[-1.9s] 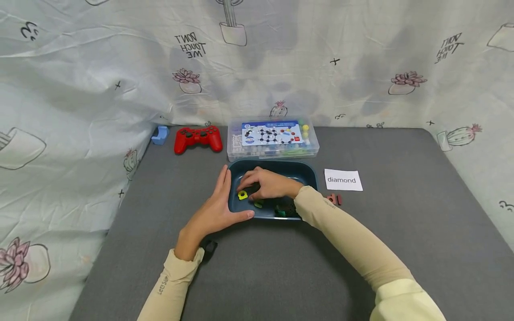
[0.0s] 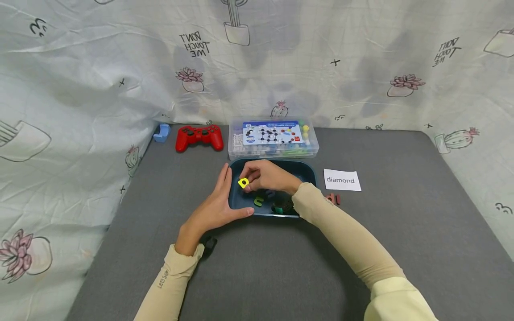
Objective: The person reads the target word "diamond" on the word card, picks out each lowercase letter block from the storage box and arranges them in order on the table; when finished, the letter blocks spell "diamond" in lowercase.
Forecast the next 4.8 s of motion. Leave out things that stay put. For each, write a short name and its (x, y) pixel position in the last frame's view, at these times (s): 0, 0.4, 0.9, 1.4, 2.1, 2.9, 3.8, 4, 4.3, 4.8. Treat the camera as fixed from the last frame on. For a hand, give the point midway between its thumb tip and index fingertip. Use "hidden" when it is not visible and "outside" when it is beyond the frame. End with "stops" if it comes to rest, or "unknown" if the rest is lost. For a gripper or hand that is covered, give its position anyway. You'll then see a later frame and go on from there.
yellow letter a block: (243, 183) (249, 174) (268, 166) (285, 169) (301, 168) (310, 172) (311, 180) (311, 179) (311, 179) (309, 184)
right hand: (240, 185) (245, 175) (265, 167) (283, 164) (299, 165) (309, 170) (307, 176) (305, 177) (303, 180) (305, 186)

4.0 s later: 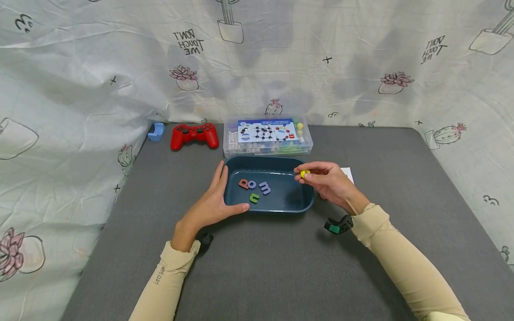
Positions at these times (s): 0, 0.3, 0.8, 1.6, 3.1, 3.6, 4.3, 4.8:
yellow letter a block: (305, 174) (305, 175) (303, 180) (306, 185) (337, 186) (342, 189) (340, 195) (340, 195)
right hand: (299, 172) (297, 175) (299, 182) (305, 187) (338, 189) (343, 192) (343, 197) (340, 197)

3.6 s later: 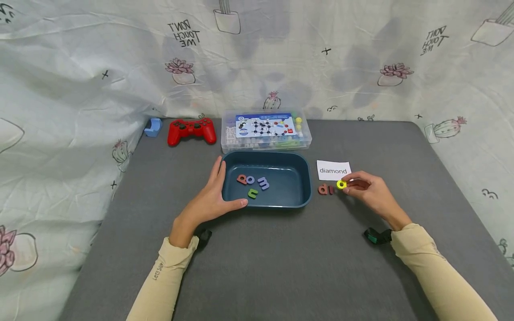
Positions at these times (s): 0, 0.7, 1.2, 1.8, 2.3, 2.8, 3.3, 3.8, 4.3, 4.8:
right hand: (343, 187) (342, 192) (339, 193) (338, 192) (337, 192) (338, 190) (348, 159) (340, 134) (304, 131) (273, 137)

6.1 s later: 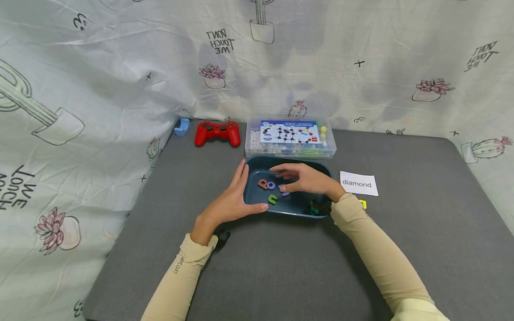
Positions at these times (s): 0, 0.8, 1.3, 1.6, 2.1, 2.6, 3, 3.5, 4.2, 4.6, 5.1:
purple letter m block: (284, 191) (283, 190) (283, 192) (282, 191) (279, 186) (288, 182) (291, 180) (298, 177) (304, 185) (300, 181) (305, 180)
right hand: (273, 180) (277, 192) (279, 197) (277, 197) (275, 190) (282, 186) (287, 183) (292, 172) (298, 183) (296, 184) (300, 178)

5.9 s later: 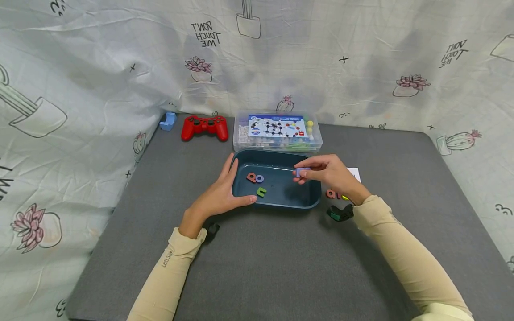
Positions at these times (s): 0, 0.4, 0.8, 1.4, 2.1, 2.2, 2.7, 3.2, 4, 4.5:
purple letter m block: (302, 171) (307, 169) (315, 170) (328, 171) (341, 177) (343, 178) (352, 181) (361, 188) (358, 195) (358, 195)
right hand: (297, 170) (306, 165) (315, 167) (329, 171) (341, 179) (344, 180) (354, 185) (363, 190) (361, 197) (360, 197)

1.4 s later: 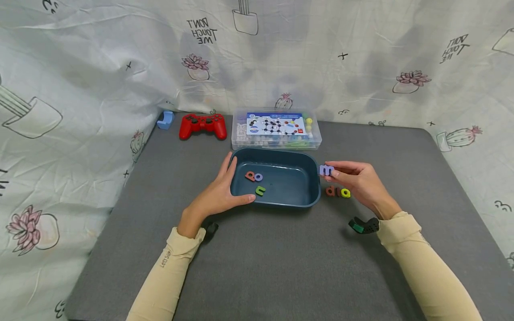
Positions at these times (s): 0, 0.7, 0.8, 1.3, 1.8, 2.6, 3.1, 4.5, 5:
purple letter m block: (327, 170) (340, 175) (342, 177) (352, 180) (360, 186) (358, 193) stops
right hand: (328, 169) (340, 178) (343, 179) (353, 183) (362, 188) (361, 195) (360, 195) (341, 157) (314, 148)

